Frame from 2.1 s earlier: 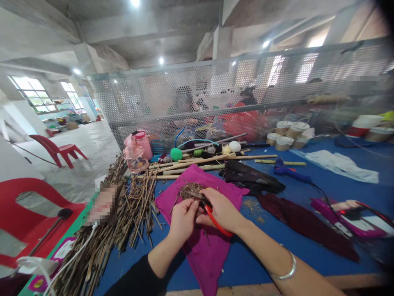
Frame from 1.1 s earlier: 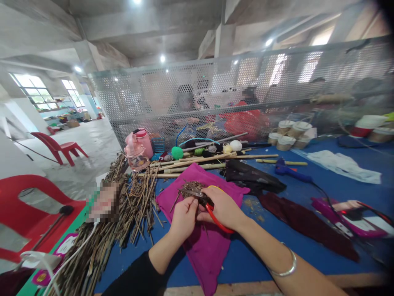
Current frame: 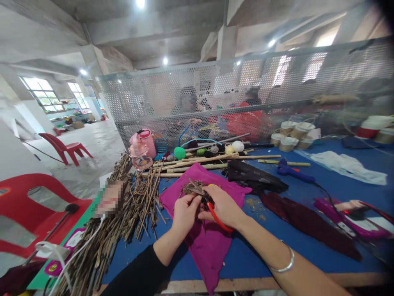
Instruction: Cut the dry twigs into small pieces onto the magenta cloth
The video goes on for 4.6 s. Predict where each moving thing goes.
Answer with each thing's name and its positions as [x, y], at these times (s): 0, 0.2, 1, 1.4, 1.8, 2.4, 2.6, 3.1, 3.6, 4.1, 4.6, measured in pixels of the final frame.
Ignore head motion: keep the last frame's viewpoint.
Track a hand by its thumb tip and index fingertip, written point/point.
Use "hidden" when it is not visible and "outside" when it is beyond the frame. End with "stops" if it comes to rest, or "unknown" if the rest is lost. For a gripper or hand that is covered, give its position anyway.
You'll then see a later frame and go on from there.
left hand: [201, 197]/[205, 199] [201, 196]/[205, 200] [200, 197]/[198, 196] [200, 199]/[201, 193] [206, 194]/[206, 189] [201, 196]/[202, 193] [203, 198]/[203, 191] [204, 199]/[204, 193] [203, 198]/[204, 189] [203, 197]/[203, 188] [201, 195]/[200, 186]
right hand: [199, 216]/[200, 193] [197, 212]/[199, 195] [195, 213]/[197, 195] [196, 208]/[198, 193] [203, 201]/[205, 188] [199, 208]/[201, 190] [197, 207]/[201, 190] [198, 207]/[200, 193] [200, 204]/[203, 194] stops

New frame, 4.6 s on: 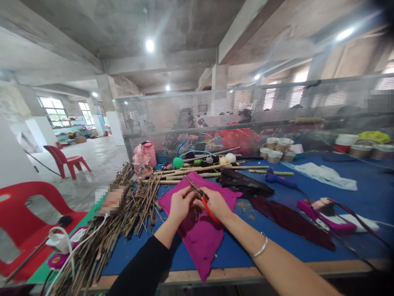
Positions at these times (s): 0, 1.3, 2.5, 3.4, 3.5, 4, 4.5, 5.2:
left hand: [196, 193]/[196, 187] [198, 193]/[198, 188] [196, 193]/[197, 188] [196, 194]/[198, 194] [197, 194]/[198, 193] [196, 192]/[197, 190] [196, 193]/[199, 194] [196, 193]/[199, 197]

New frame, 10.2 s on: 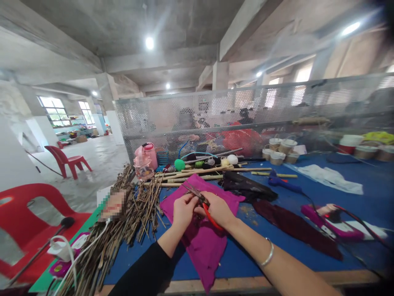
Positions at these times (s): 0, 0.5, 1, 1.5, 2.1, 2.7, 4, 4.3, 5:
left hand: [197, 197]/[200, 195] [196, 197]/[199, 198] [197, 199]/[199, 199] [196, 198]/[199, 203] [195, 197]/[199, 202] [196, 197]/[199, 199] [195, 192]/[198, 194] [196, 198]/[200, 199] [198, 199]/[202, 201]
right hand: [195, 208]/[197, 197] [193, 211]/[196, 195] [197, 211]/[198, 199] [196, 217]/[196, 195] [197, 213]/[197, 199] [196, 210]/[199, 199] [193, 209]/[198, 196] [194, 214]/[197, 197] [194, 214]/[197, 196]

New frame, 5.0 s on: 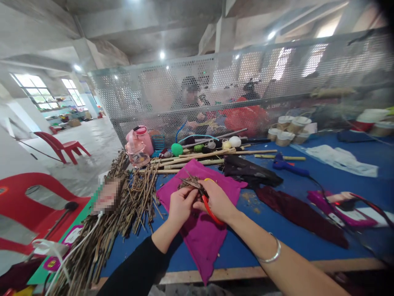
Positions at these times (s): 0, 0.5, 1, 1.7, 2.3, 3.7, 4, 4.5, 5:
left hand: [197, 190]/[201, 191] [195, 189]/[199, 187] [195, 190]/[199, 187] [195, 190]/[198, 184] [194, 189]/[198, 189] [194, 189]/[199, 194] [194, 188]/[197, 190] [195, 190]/[198, 188] [195, 190]/[199, 192]
right hand: [192, 206]/[196, 185] [194, 202]/[194, 188] [193, 202]/[194, 186] [194, 201]/[195, 190] [192, 204]/[195, 189] [193, 204]/[197, 194] [194, 202]/[196, 191] stops

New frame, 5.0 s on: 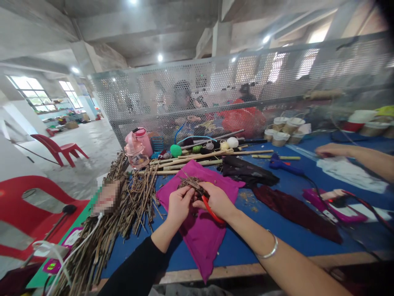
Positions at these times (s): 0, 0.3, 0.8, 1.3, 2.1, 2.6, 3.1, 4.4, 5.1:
left hand: [194, 189]/[198, 192] [193, 188]/[196, 186] [193, 189]/[197, 187] [194, 190]/[198, 188] [192, 187]/[196, 186] [194, 189]/[198, 192] [194, 189]/[197, 187] [192, 188]/[193, 183] [196, 191]/[198, 188]

